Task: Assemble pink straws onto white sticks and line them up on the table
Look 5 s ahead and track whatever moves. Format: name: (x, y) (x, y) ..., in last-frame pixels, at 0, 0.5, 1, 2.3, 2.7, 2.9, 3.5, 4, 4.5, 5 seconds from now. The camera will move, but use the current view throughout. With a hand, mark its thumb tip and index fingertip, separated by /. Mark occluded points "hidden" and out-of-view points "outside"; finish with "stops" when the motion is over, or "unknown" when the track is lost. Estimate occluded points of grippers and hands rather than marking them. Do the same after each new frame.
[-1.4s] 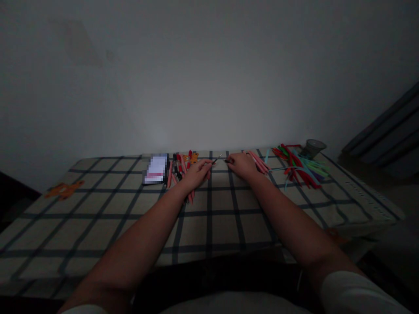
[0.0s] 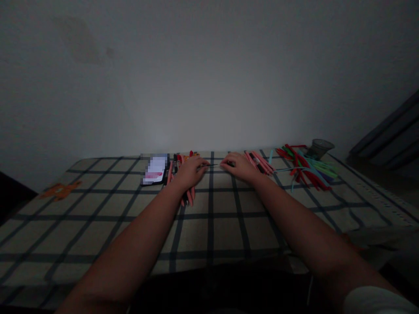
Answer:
black pen grip with metal tip: (230, 164) (230, 164) (230, 164) (230, 164) (230, 164) (217, 169) hidden hidden hidden (230, 164)
thin pen refill: (215, 164) (208, 161) (214, 164) (224, 167) (224, 167) (224, 168) (224, 169) (223, 169) (223, 167) (225, 150)
left hand: (206, 168)/(210, 165) (203, 165)/(205, 162) (209, 168)/(212, 165) (207, 162)/(209, 154) (210, 162)/(209, 154) (212, 162)/(208, 153) (211, 167)/(214, 162) (210, 167)/(214, 163) (210, 167)/(214, 163) (213, 171)/(217, 165)
right hand: (222, 165)/(222, 166) (228, 167)/(228, 167) (229, 166)/(230, 167) (223, 168)/(228, 169) (220, 169)/(221, 169) (215, 176)/(216, 174) (224, 165)/(222, 164) (228, 171)/(225, 172) (227, 169)/(223, 170) (226, 155)/(223, 150)

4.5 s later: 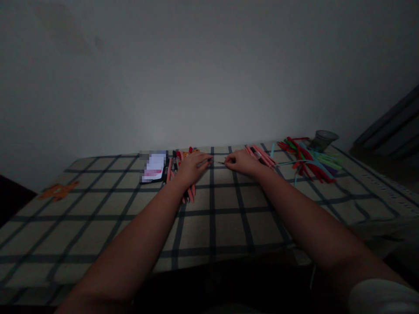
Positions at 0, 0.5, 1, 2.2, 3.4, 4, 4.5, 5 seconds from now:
thin pen refill: (223, 162) (225, 145) (230, 147) (220, 156) (214, 150) (217, 155) stops
left hand: (210, 163)/(213, 158) (213, 167)/(217, 160) (214, 169)/(218, 164) (214, 168)/(216, 167) (209, 161)/(212, 154) stops
right hand: (227, 164)/(224, 165) (226, 149)/(223, 145) (229, 145)/(231, 144) (224, 150)/(225, 149) (229, 155)/(223, 154) (228, 164)/(227, 165) (227, 153)/(223, 150) (226, 149)/(226, 147)

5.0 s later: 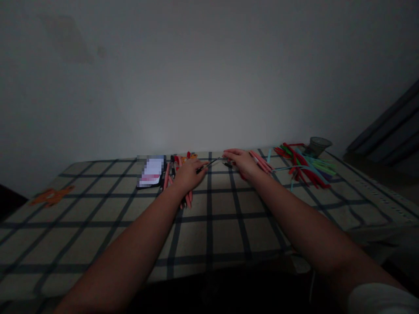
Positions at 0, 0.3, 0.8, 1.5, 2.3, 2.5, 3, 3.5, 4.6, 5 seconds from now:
black pen grip with metal tip: (228, 165) (228, 165) (228, 165) (227, 160) (226, 156) (228, 150) (233, 149) (232, 150) (229, 151) (227, 152)
right hand: (224, 154)/(224, 153) (225, 154)/(224, 154) (223, 156)/(222, 155) (221, 159)/(219, 154) (228, 160)/(224, 155) (229, 154)/(227, 150) (229, 151)/(234, 149) (228, 152)/(233, 151) (227, 154)/(232, 152) (225, 157)/(229, 154)

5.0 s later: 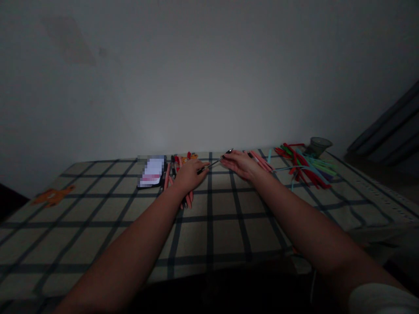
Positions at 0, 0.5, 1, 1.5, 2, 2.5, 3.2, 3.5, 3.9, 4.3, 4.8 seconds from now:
black pen grip with metal tip: (228, 153) (226, 154) (222, 157) (221, 158) (222, 165) (217, 158) (219, 163) (216, 158) stops
right hand: (225, 157)/(230, 154) (224, 158)/(228, 155) (220, 161)/(222, 159) (220, 163)/(220, 159) (218, 159)/(219, 166) (221, 156)/(219, 154) (223, 152)/(225, 168) (220, 157)/(220, 158) (221, 157)/(219, 156) (221, 157)/(225, 161) (221, 157)/(225, 161)

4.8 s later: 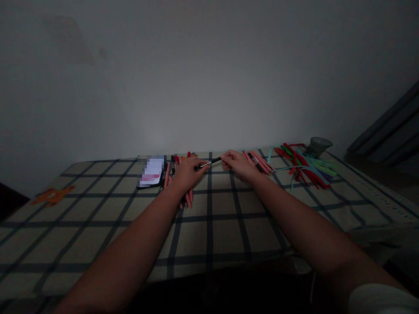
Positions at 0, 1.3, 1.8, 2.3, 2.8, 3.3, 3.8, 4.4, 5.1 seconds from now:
black pen with clear barrel: (204, 165) (187, 163) (186, 163) (186, 164) (187, 164) (187, 164) (187, 164) (188, 163) (194, 163)
black pen grip with metal tip: (216, 160) (199, 171) (197, 169) (198, 170) (199, 171) (199, 171) (199, 170) (200, 171) (204, 172)
left hand: (209, 167)/(208, 163) (174, 150)/(177, 160) (170, 150)/(175, 160) (173, 151)/(176, 160) (173, 149)/(178, 160) (174, 150)/(177, 161) (174, 151)/(177, 160) (175, 151)/(177, 160) (177, 145)/(182, 159)
right hand: (220, 157)/(225, 161) (216, 165)/(217, 169) (215, 165)/(216, 169) (216, 165)/(217, 168) (216, 165)/(217, 169) (216, 165)/(216, 169) (216, 165)/(216, 169) (216, 165)/(216, 168) (211, 179)/(210, 181)

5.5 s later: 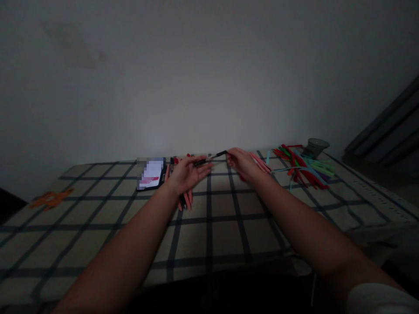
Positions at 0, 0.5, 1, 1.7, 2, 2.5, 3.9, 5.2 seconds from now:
black pen with clear barrel: (208, 159) (219, 169) (246, 161) (249, 165) stops
black pen grip with metal tip: (221, 154) (219, 153) (240, 148) (243, 154) (244, 154) hidden hidden hidden
pink pen: hidden hidden hidden hidden hidden (185, 176) (209, 164) (211, 168)
left hand: (199, 158)/(204, 159) (218, 180)/(221, 175) (208, 170)/(210, 168) (194, 164)/(191, 161) (193, 169)/(187, 163) (195, 172)/(184, 171) (200, 159)/(197, 159) (208, 171)/(208, 169)
right hand: (227, 151)/(228, 156) (220, 158)/(219, 160) (242, 150)/(239, 152) (242, 158)/(244, 158) (241, 157)/(243, 153) (221, 164)/(219, 166) (219, 167)/(218, 166) (218, 169)/(214, 170)

